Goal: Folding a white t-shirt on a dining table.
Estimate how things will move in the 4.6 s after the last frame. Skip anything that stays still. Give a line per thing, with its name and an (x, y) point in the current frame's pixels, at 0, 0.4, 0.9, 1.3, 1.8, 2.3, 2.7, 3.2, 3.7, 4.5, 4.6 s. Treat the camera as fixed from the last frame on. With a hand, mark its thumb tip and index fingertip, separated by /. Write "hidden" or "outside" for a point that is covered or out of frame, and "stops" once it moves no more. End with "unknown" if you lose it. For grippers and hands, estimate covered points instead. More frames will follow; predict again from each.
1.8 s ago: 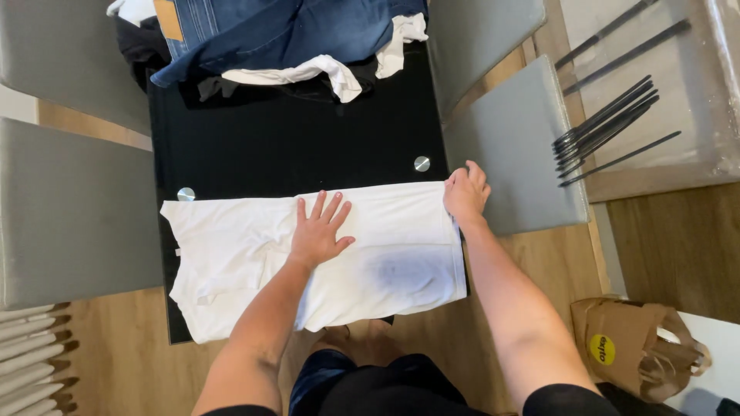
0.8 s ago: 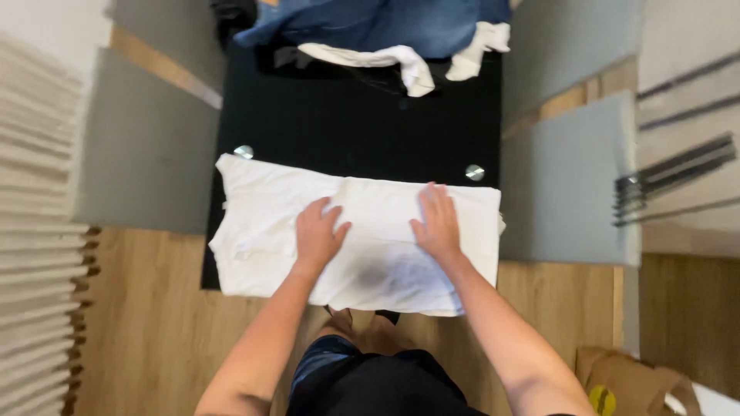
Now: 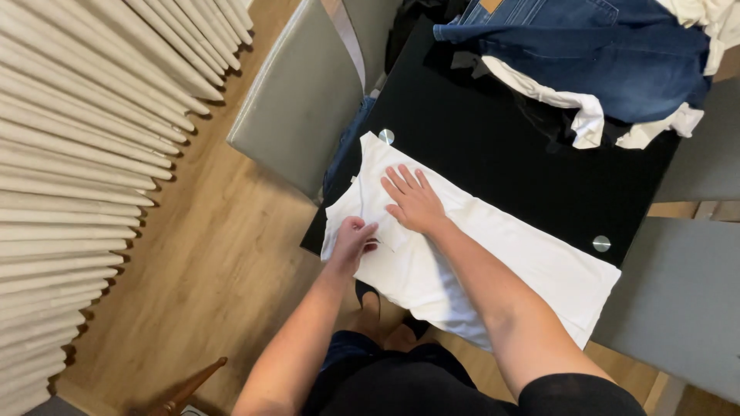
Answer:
white t-shirt: (462, 260) (457, 258) (461, 252) (459, 255) (460, 254) (455, 248) (462, 250) (464, 256) (464, 252) (449, 261) (446, 262)
left hand: (375, 225)/(365, 224) (390, 228)/(387, 209) (380, 174)/(388, 153) (349, 162)/(357, 155) (382, 223)/(376, 226) (365, 203)/(378, 200) (369, 218)/(371, 211) (366, 229)/(366, 224) (370, 226)/(374, 231) (369, 170)/(373, 161) (372, 162)/(372, 154)
right hand: (387, 208)/(384, 178) (388, 226)/(388, 209) (422, 188)/(421, 185) (398, 242)/(375, 224) (413, 219)/(412, 209) (416, 203)/(397, 214) (408, 203)/(398, 197) (432, 237)/(440, 233) (367, 261)/(379, 221) (437, 199)/(437, 197) (441, 198)/(436, 207)

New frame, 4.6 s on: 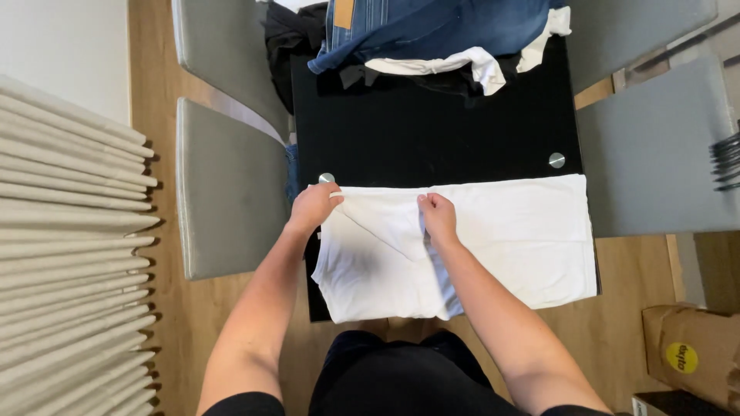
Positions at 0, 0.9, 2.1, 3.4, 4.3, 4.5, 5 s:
white t-shirt: (456, 247) (449, 244) (461, 241) (466, 244) (462, 246) (464, 249) (472, 255)
left hand: (342, 199)/(338, 191) (381, 219)/(373, 187) (470, 221)/(468, 187) (468, 321)/(465, 302) (428, 323)/(418, 314) (428, 309)/(425, 304) (423, 326)/(413, 324)
right hand: (419, 195)/(418, 204) (406, 202)/(403, 190) (537, 210)/(560, 178) (595, 293)/(606, 291) (573, 314)/(569, 309) (586, 314)/(582, 309) (602, 312)/(605, 302)

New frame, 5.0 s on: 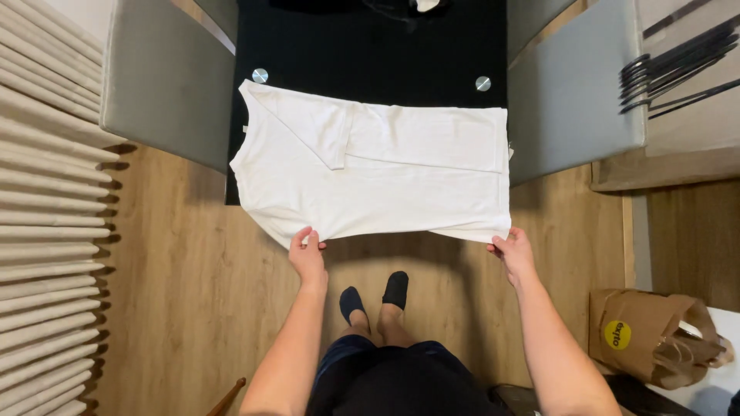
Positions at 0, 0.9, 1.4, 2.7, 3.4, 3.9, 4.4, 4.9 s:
white t-shirt: (372, 168) (362, 136) (360, 133) (364, 135) (352, 133) (344, 141) (357, 146) (350, 140)
left hand: (315, 231)/(310, 232) (312, 125)/(302, 123) (314, 109)/(314, 94) (367, 157)/(365, 142) (250, 168)/(233, 144) (249, 187)/(268, 206) (253, 208)/(250, 213) (241, 174)/(210, 166)
right hand: (494, 236)/(501, 228) (493, 147)/(494, 145) (497, 132)/(505, 120) (482, 142)/(486, 128) (291, 118)/(291, 101) (271, 201)/(261, 202) (294, 160)/(278, 137) (295, 163)/(279, 140)

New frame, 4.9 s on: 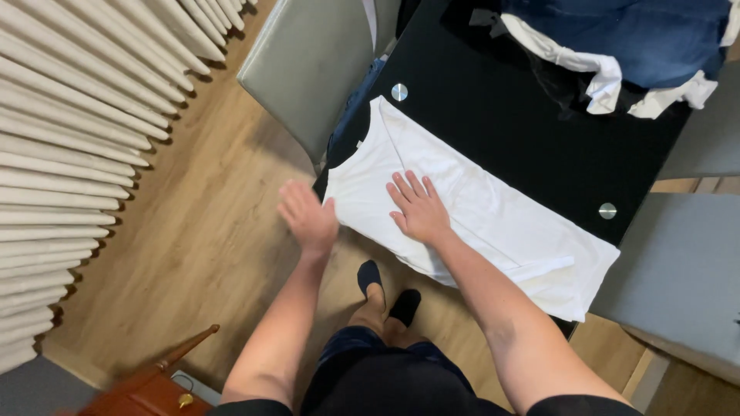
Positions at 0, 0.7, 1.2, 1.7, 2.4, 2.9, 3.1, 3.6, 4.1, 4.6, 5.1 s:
white t-shirt: (460, 222) (464, 230) (447, 217) (445, 213) (444, 214) (430, 207) (424, 198) (427, 200) (423, 202) (423, 203) (437, 209)
left hand: (340, 200)/(315, 178) (398, 229)/(391, 196) (489, 311)/(493, 287) (493, 298)/(493, 292) (475, 328)/(471, 320) (539, 310)/(562, 291) (533, 316)/(561, 288) (538, 327)/(564, 286) (536, 313)/(561, 285) stops
right hand: (395, 214)/(392, 185) (439, 221)/(439, 202) (571, 307)/(567, 303) (578, 291)/(582, 267) (561, 384)/(558, 380) (544, 335)/(553, 333) (519, 331)/(522, 327) (543, 328)/(545, 328) (546, 348)/(545, 351) (508, 365)/(506, 358) (544, 353)/(547, 349)

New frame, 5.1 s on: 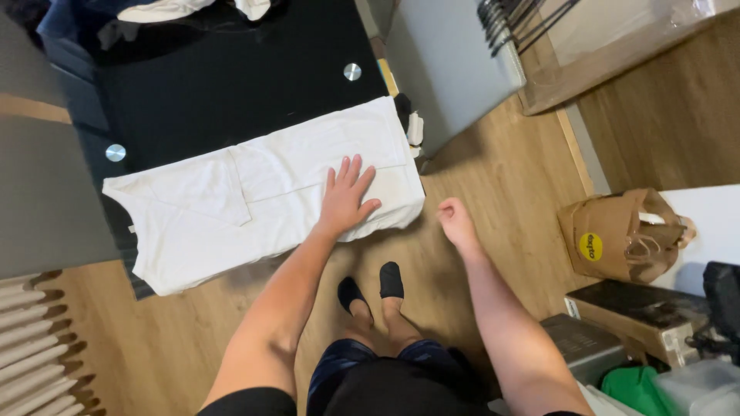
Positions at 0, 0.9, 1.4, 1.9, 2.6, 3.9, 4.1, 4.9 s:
white t-shirt: (269, 196) (283, 205) (283, 205) (283, 205) (283, 205) (264, 208) stops
left hand: (377, 203)/(370, 168) (297, 227)/(272, 204) (193, 238)/(155, 223) (199, 211)/(170, 186) (165, 202)/(133, 184) (345, 152)/(335, 121) stops
right hand: (432, 216)/(434, 211) (324, 207)/(318, 173) (307, 177)/(304, 143) (217, 207)/(205, 178) (246, 186)/(235, 162) (368, 106)/(371, 105) (380, 106)/(381, 108) (371, 92)/(385, 103)

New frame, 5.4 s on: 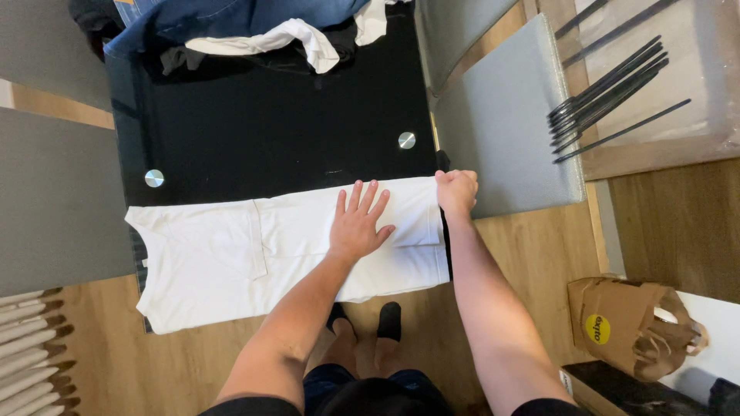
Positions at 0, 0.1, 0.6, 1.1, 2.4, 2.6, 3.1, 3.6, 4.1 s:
left hand: (393, 227)/(387, 190) (393, 228)/(387, 190) (393, 229)/(387, 191) (395, 233)/(385, 192) (249, 246)/(228, 221) (251, 246)/(228, 222) (326, 288)/(309, 258) (328, 289)/(310, 259) (280, 320)/(275, 321)
right hand: (437, 174)/(443, 182) (435, 173)/(442, 177) (394, 189)/(394, 175) (408, 203)/(430, 172) (363, 226)/(373, 190) (381, 220)/(399, 186) (417, 279)/(433, 250) (385, 306)/(389, 272) (449, 288)/(463, 279)

